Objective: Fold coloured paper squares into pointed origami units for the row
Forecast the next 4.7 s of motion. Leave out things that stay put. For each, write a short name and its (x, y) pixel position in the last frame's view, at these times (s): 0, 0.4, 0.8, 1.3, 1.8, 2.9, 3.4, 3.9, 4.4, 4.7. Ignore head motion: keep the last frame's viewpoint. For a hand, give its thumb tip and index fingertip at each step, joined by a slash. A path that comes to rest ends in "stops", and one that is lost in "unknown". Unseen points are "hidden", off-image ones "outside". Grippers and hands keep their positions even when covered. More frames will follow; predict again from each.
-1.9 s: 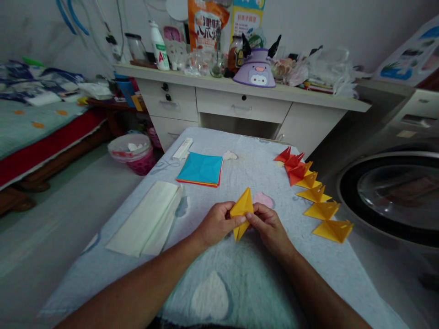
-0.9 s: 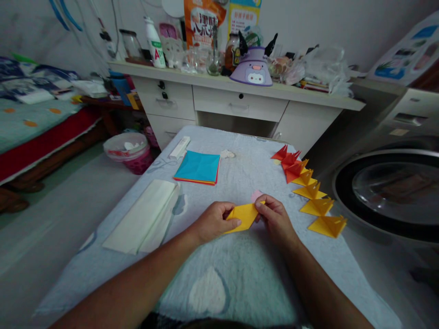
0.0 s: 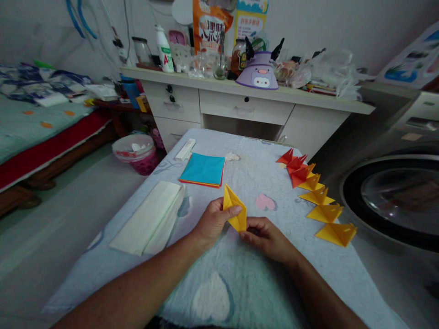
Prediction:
yellow folded origami paper: (235, 209) (243, 227) (248, 228) (248, 228) (249, 230) (246, 222) stops
left hand: (243, 208)/(239, 207) (255, 229)/(250, 225) (256, 227)/(252, 231) (256, 230)/(254, 232) (257, 230)/(252, 233) (245, 215)/(243, 203) (241, 215)/(248, 211) (238, 219)/(245, 211) (233, 219)/(243, 215) (231, 221)/(242, 215)
right hand: (242, 237)/(244, 243) (252, 221)/(252, 219) (251, 216)/(251, 219) (262, 208)/(264, 218) (251, 218)/(254, 221) (250, 213)/(258, 210) (252, 214)/(251, 207) (251, 215)/(243, 214) (257, 227)/(242, 218) (255, 227)/(245, 220)

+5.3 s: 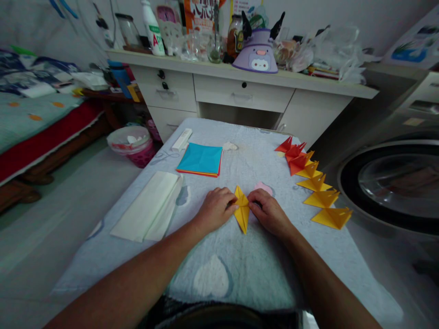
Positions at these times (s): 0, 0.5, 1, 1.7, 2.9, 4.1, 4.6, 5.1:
right hand: (250, 203)/(247, 206) (246, 201)/(248, 202) (242, 202)/(246, 200) (246, 202)/(247, 201) (246, 201)/(237, 190) (245, 199)/(234, 187) (248, 198)/(249, 198) (247, 203)/(248, 204)

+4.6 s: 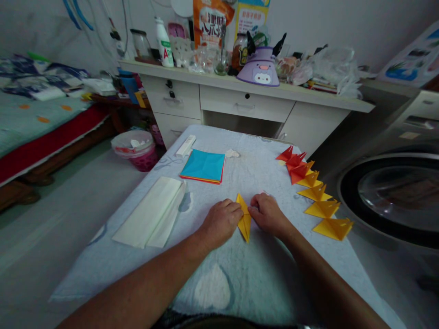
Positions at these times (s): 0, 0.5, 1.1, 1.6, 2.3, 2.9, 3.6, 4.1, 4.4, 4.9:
yellow folded origami paper: (244, 218) (243, 219) (240, 209) (241, 210) (237, 214) (237, 203) stops
left hand: (242, 217)/(242, 218) (240, 215)/(241, 216) (242, 204)/(239, 202) (239, 203)/(236, 197) (230, 209)/(237, 207) (230, 213)/(232, 210) (230, 207)/(241, 201) (232, 208)/(241, 199) (231, 208)/(239, 201) (234, 209)/(240, 204)
right hand: (250, 206)/(251, 206) (248, 211)/(250, 212) (245, 214)/(243, 199) (248, 204)/(250, 201) (251, 217)/(239, 208) (245, 209)/(242, 210) (241, 206)/(244, 207) (241, 205)/(246, 204) (246, 207)/(239, 197) (248, 206)/(239, 196)

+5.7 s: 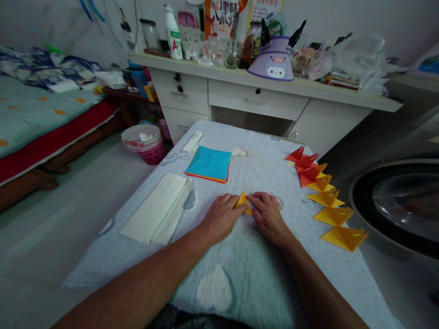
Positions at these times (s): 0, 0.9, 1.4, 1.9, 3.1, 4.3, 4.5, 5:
yellow folded origami paper: (244, 204) (246, 204) (246, 204) (245, 204) (246, 205) (243, 214) stops
right hand: (255, 208)/(245, 197) (255, 212)/(245, 199) (253, 209)/(243, 194) (255, 212)/(243, 198) (256, 205)/(253, 200) (250, 214)/(248, 212) (249, 213)/(248, 212) (252, 209)/(251, 206)

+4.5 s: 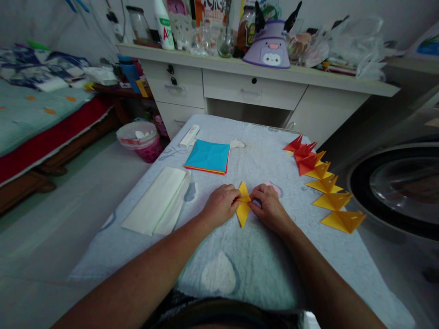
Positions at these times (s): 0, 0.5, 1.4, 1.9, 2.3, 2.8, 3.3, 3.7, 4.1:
left hand: (239, 201)/(241, 202) (244, 197)/(246, 198) (242, 198)/(247, 201) (243, 201)/(247, 201) (245, 202)/(249, 205) stops
right hand: (250, 203)/(248, 202) (252, 198)/(251, 194) (249, 201)/(249, 201) (250, 201)/(249, 203) (250, 202)/(252, 207) stops

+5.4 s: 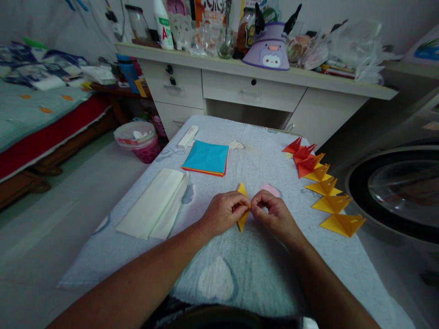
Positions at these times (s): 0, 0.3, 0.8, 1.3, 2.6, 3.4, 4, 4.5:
yellow folded origami paper: (243, 207) (243, 208) (243, 208) (242, 210) (246, 195) (247, 196) (248, 200) (247, 205)

